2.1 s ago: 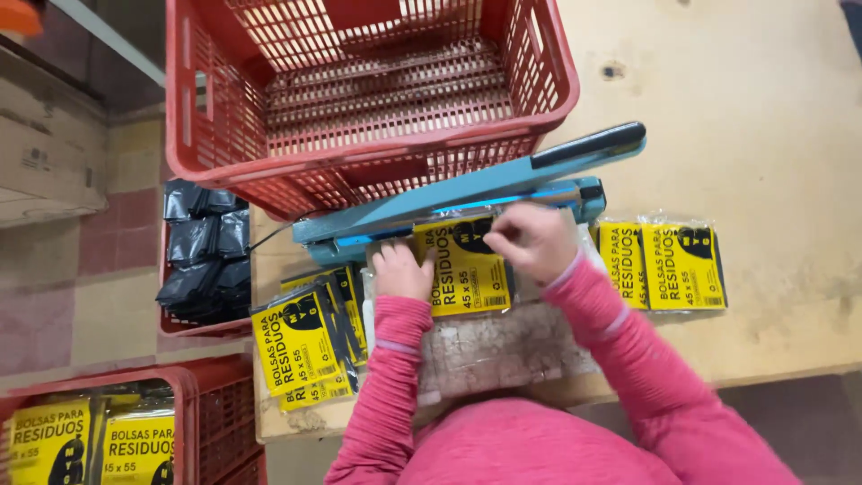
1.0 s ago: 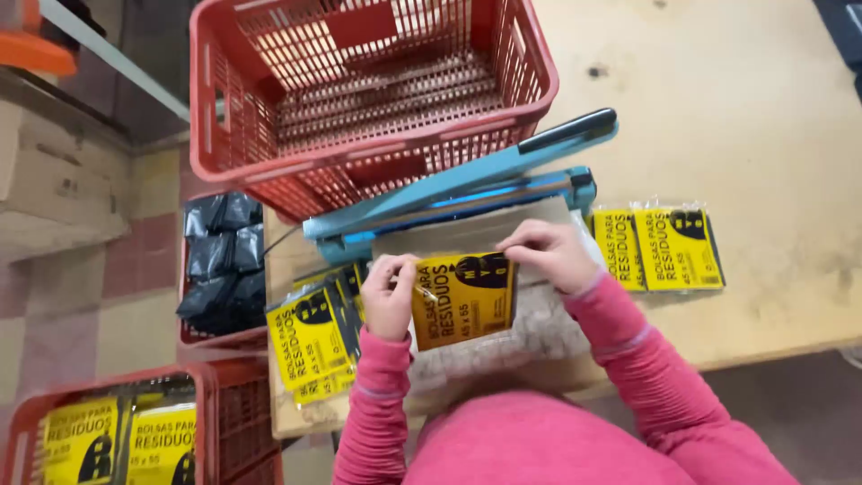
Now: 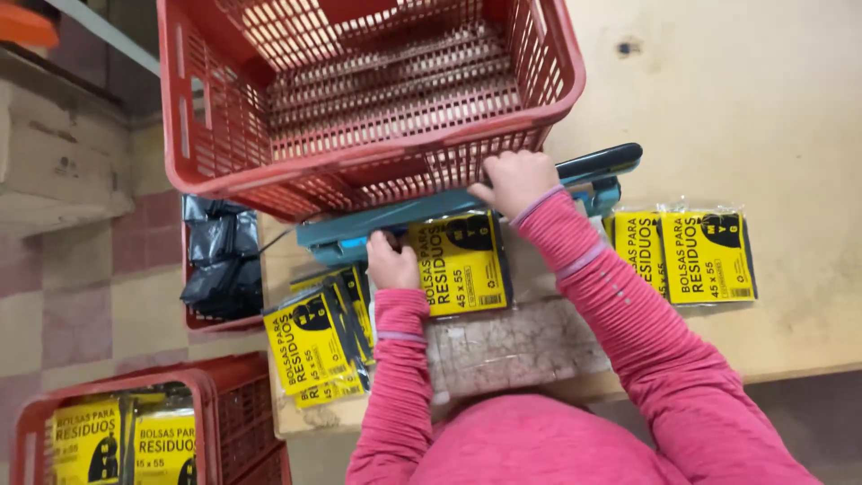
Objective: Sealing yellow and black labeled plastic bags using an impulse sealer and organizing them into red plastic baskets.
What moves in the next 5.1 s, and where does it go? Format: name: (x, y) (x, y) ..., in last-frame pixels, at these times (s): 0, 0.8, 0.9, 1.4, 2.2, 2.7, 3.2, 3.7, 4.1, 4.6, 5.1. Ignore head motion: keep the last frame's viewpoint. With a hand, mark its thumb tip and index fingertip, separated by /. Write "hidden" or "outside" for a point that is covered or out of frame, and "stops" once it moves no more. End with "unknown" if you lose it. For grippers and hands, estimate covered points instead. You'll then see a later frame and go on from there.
yellow and black bag pack: (458, 263) (456, 265) (458, 268) (458, 268) (458, 268) (452, 270) (627, 277) (648, 257) (663, 272) stops
yellow and black bag pack: (306, 341) (306, 341) (306, 341) (304, 339) (284, 370) (301, 365) (332, 355) (354, 348) (456, 321) (463, 357) (458, 277)
left hand: (402, 241)/(390, 240) (403, 251)/(394, 248) (403, 267)/(392, 268) (282, 341)/(253, 346) (260, 365)/(243, 363) (277, 377)/(260, 371) unknown
right hand: (472, 190)/(499, 176) (479, 194)/(500, 176) (477, 195)/(501, 173) (480, 200)/(499, 182) (492, 234)/(496, 239) (499, 256)/(505, 250) (690, 293)/(721, 290) (706, 255)/(720, 248) (504, 284)/(495, 267) (547, 350)/(533, 344) (486, 219)/(495, 210)

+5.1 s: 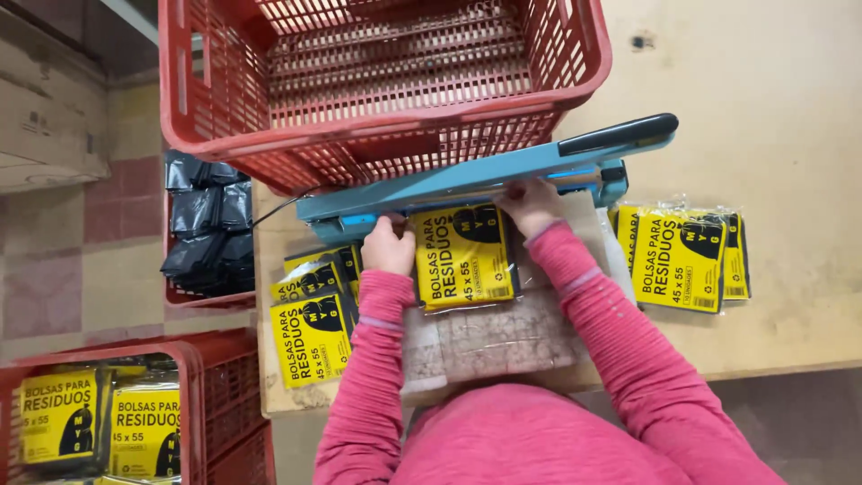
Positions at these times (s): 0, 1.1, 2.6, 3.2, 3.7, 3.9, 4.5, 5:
yellow and black bag pack: (463, 255) (457, 240) (452, 243) (516, 260) (687, 247) (744, 263) stops
yellow and black bag pack: (311, 338) (311, 338) (293, 334) (309, 344) (401, 340) (466, 311) (449, 242) (450, 229)
left hand: (410, 222)/(401, 221) (415, 223)/(398, 226) (278, 339)/(263, 326) (286, 360)/(272, 347) (336, 351)/(342, 341) (410, 306)/(415, 300) (406, 214)/(390, 214) (407, 210)/(382, 202)
right hand: (494, 198)/(504, 189) (477, 173)/(497, 162) (471, 234)/(515, 230) (558, 255)/(582, 239) (708, 241)/(763, 224) (568, 319)/(557, 250) (488, 186)/(497, 179) (464, 144)/(486, 131)

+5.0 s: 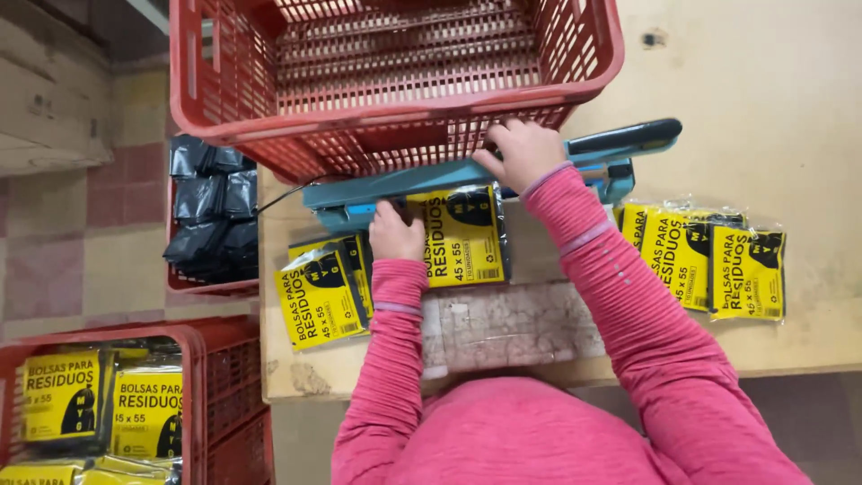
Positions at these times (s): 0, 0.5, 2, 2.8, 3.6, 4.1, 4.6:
yellow and black bag pack: (457, 236) (456, 246) (442, 244) (707, 282) stops
yellow and black bag pack: (319, 296) (310, 298) (300, 369) (466, 308) (460, 240) stops
left hand: (414, 216)/(388, 207) (328, 264)/(315, 274) (278, 359)/(261, 352) (433, 313)/(424, 300) (405, 211)/(392, 214) (403, 213)/(390, 215) (307, 280)/(280, 281)
right hand: (475, 153)/(497, 140) (482, 173)/(495, 162) (471, 238)/(490, 227) (612, 278)/(629, 239) (485, 199)/(494, 198) (470, 168)/(479, 156) (477, 171)/(490, 160)

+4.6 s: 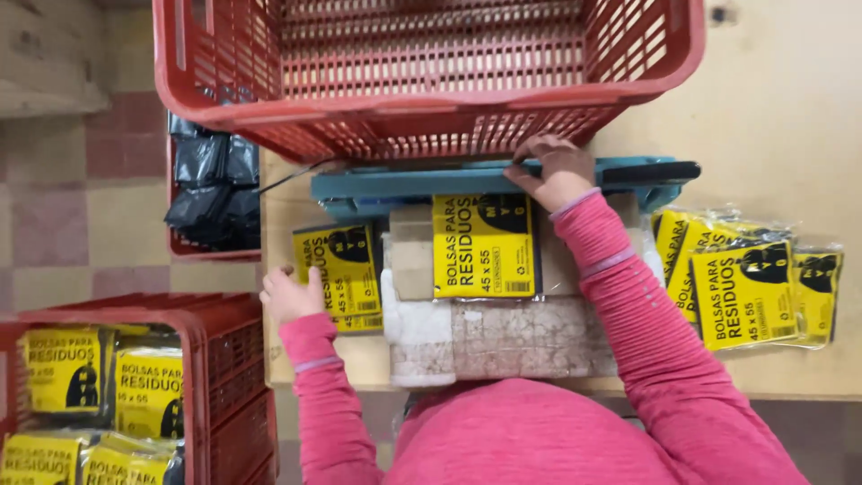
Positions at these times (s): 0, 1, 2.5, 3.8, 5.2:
yellow and black bag pack: (483, 245) (486, 251) (733, 286) stops
yellow and black bag pack: (338, 271) (295, 311) (498, 341) (484, 259) (487, 255)
yellow and black bag pack: hidden (346, 314) (346, 314) (346, 314) (347, 292)
left hand: (315, 269)/(286, 269) (278, 313)/(259, 307) (437, 357)/(433, 339) (429, 206)/(410, 203) (325, 293)/(296, 289)
right hand: (508, 172)/(522, 160) (510, 239)/(545, 218) (562, 326)/(561, 279) (525, 211)/(537, 210) (512, 175)/(526, 164)

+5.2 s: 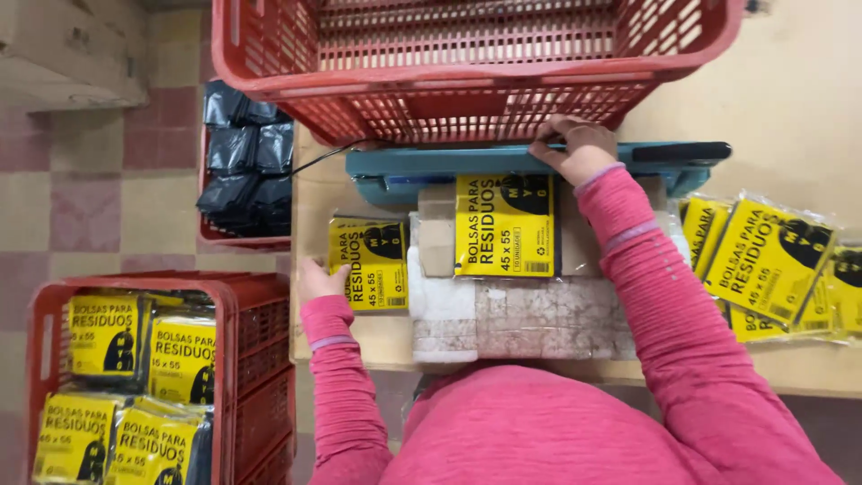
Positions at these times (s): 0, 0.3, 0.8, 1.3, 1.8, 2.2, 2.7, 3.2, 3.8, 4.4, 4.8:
yellow and black bag pack: (505, 225) (505, 225) (503, 230) (595, 238) (811, 274) stops
yellow and black bag pack: (369, 264) (374, 258) (371, 267) (333, 269) (500, 299) (506, 255) (509, 220) (503, 212) (511, 220) (511, 220) (502, 226)
yellow and black bag pack: hidden hidden hidden (367, 258) (367, 258) (367, 258) (367, 258) (367, 258) (371, 248) (366, 258) (328, 278)
blue impulse sealer: (532, 162) (525, 157) (524, 146) (524, 146) (524, 146) (524, 146) (524, 146) (521, 150) (533, 149) (543, 157) (550, 142)
left hand: (347, 268)/(320, 263) (344, 263)/(332, 263) (346, 262)/(331, 261) (302, 277)/(283, 264) (450, 304)/(443, 293) (453, 226)/(453, 222) (464, 187)/(439, 180) (461, 186)/(437, 177) (348, 245)/(317, 239) (331, 246)/(320, 248) (307, 274)/(296, 278)
right hand: (534, 149)/(548, 140) (534, 145)/(545, 136) (528, 214)/(566, 204) (641, 230)/(665, 224) (663, 280)/(690, 230) (563, 208)/(558, 206) (551, 158)/(562, 152) (530, 138)/(549, 126) (539, 146)/(556, 131) (555, 135)/(571, 129) (515, 218)/(553, 219)

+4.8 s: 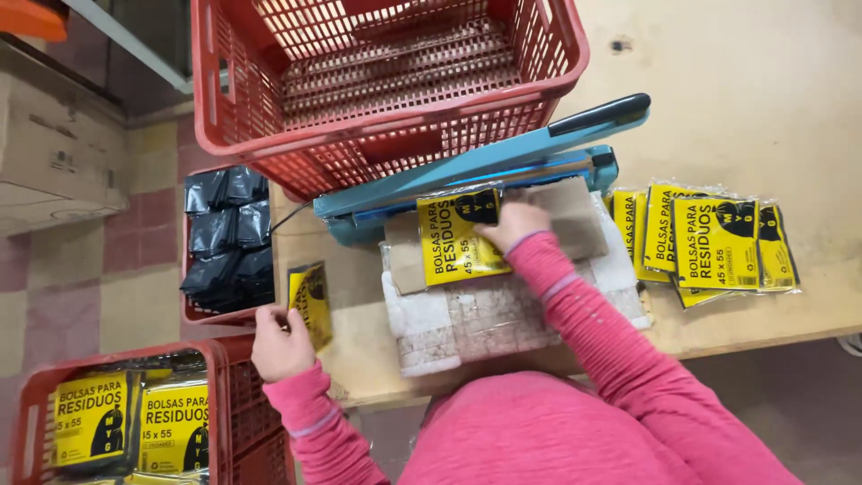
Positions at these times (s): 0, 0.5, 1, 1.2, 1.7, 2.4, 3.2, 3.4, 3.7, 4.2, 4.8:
yellow and black bag pack: (463, 237) (503, 245) (683, 224) (690, 212) (757, 255) stops
yellow and black bag pack: (310, 304) (339, 312) (358, 277) (387, 282) (477, 257) (479, 229) (460, 216) (460, 225) (463, 220) stops
left hand: (293, 308)/(284, 313) (299, 322)/(291, 321) (307, 270)/(301, 261) (343, 304)/(336, 293) (422, 248)/(424, 248) (424, 253)/(424, 251) (412, 204)/(405, 210) (415, 209)/(406, 214) (414, 210)/(409, 208) (418, 206)/(411, 209) (427, 225)/(414, 233)
right hand: (475, 229)/(510, 225) (550, 240)/(561, 234) (734, 228)/(763, 224) (727, 212)/(752, 203) (506, 212)/(499, 211) (551, 231)/(557, 220) (485, 171)/(498, 163) (473, 160)/(483, 154) (462, 140)/(485, 130) (468, 154)/(485, 143) (469, 153)/(483, 145)

